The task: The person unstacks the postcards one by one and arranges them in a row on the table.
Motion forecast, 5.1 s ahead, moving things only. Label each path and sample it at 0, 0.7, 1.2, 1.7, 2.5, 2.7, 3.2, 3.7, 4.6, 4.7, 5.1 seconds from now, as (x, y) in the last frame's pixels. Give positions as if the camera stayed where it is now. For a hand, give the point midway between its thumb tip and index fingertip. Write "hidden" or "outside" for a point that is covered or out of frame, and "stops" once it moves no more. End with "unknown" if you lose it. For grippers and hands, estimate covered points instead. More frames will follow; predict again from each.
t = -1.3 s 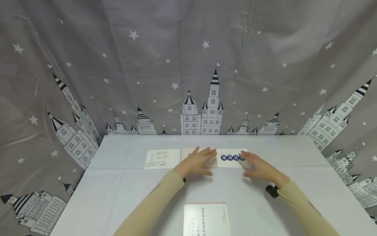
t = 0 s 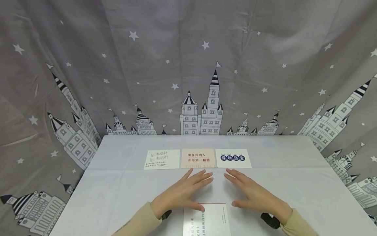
white postcard with black vertical text: (207, 221) (207, 221) (207, 221) (207, 221) (206, 222) (206, 222) (206, 221) (202, 214) (181, 203) (179, 203) (169, 199)
left hand: (202, 193) (191, 215) (190, 226) (190, 227) (190, 224) (191, 224) (191, 222) (178, 214) (159, 204) (157, 203) (149, 199)
right hand: (221, 187) (216, 207) (208, 225) (207, 226) (208, 224) (208, 224) (210, 224) (207, 215) (189, 204) (186, 203) (177, 199)

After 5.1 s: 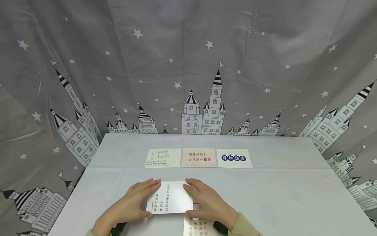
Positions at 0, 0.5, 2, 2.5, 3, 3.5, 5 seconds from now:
white postcard with black vertical text: (170, 197) (161, 193) (143, 189) (138, 188) stops
left hand: (150, 198) (141, 194) (124, 190) (121, 188) (120, 187) (119, 188) (139, 186)
right hand: (178, 198) (168, 194) (149, 190) (145, 189) (144, 188) (143, 188) (160, 184)

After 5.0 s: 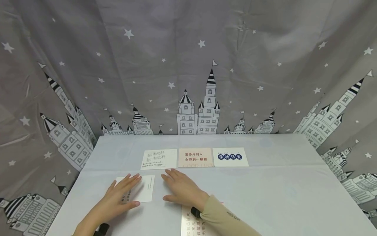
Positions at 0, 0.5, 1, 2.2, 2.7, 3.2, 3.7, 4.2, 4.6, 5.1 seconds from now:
left hand: (135, 189) (140, 191) (147, 195) (172, 213) (182, 224) (187, 225) stops
right hand: (156, 185) (164, 188) (176, 192) (211, 208) (213, 223) (211, 225) (209, 223) (207, 223) (206, 225) (206, 221)

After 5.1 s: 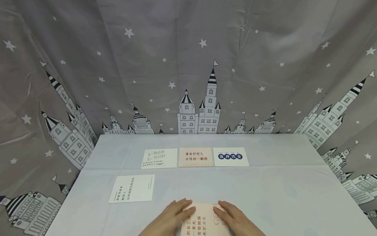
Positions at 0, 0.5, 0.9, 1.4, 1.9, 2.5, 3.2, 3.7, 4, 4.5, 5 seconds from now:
pink GOOD LUCK postcard: (204, 222) (198, 215) (192, 210) (186, 203) (180, 197) (176, 190) (174, 187) stops
left hand: (188, 224) (179, 218) (171, 213) (165, 206) (159, 200) (157, 192) (156, 188) (156, 187) (156, 187) (155, 187) (163, 191)
right hand: (206, 221) (202, 215) (199, 210) (192, 203) (186, 197) (181, 190) (179, 186) (179, 185) (179, 186) (178, 186) (182, 185)

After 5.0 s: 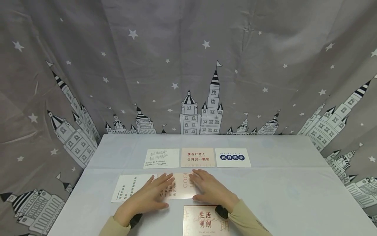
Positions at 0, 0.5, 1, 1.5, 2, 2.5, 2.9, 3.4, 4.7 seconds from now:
pink postcard with large red characters 生活明朗: (206, 223) (206, 223) (206, 223) (206, 223) (206, 223) (206, 225) (206, 225) (208, 222) (215, 204)
left hand: (165, 191) (175, 202) (180, 210) (188, 219) (191, 226) (192, 225) (191, 225) (191, 224) (195, 205)
right hand: (184, 185) (193, 190) (201, 200) (204, 213) (204, 224) (204, 226) (203, 227) (207, 224) (218, 206)

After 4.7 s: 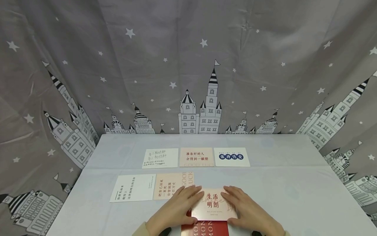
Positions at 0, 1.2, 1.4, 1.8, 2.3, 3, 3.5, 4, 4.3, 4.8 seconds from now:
pink postcard with large red characters 生活明朗: (214, 204) (217, 188) (217, 187) stops
left hand: (194, 205) (198, 190) (197, 189) unknown
right hand: (217, 205) (220, 190) (220, 188) (219, 186) (219, 186) (219, 186) (219, 186) (218, 185) (217, 186) (214, 196)

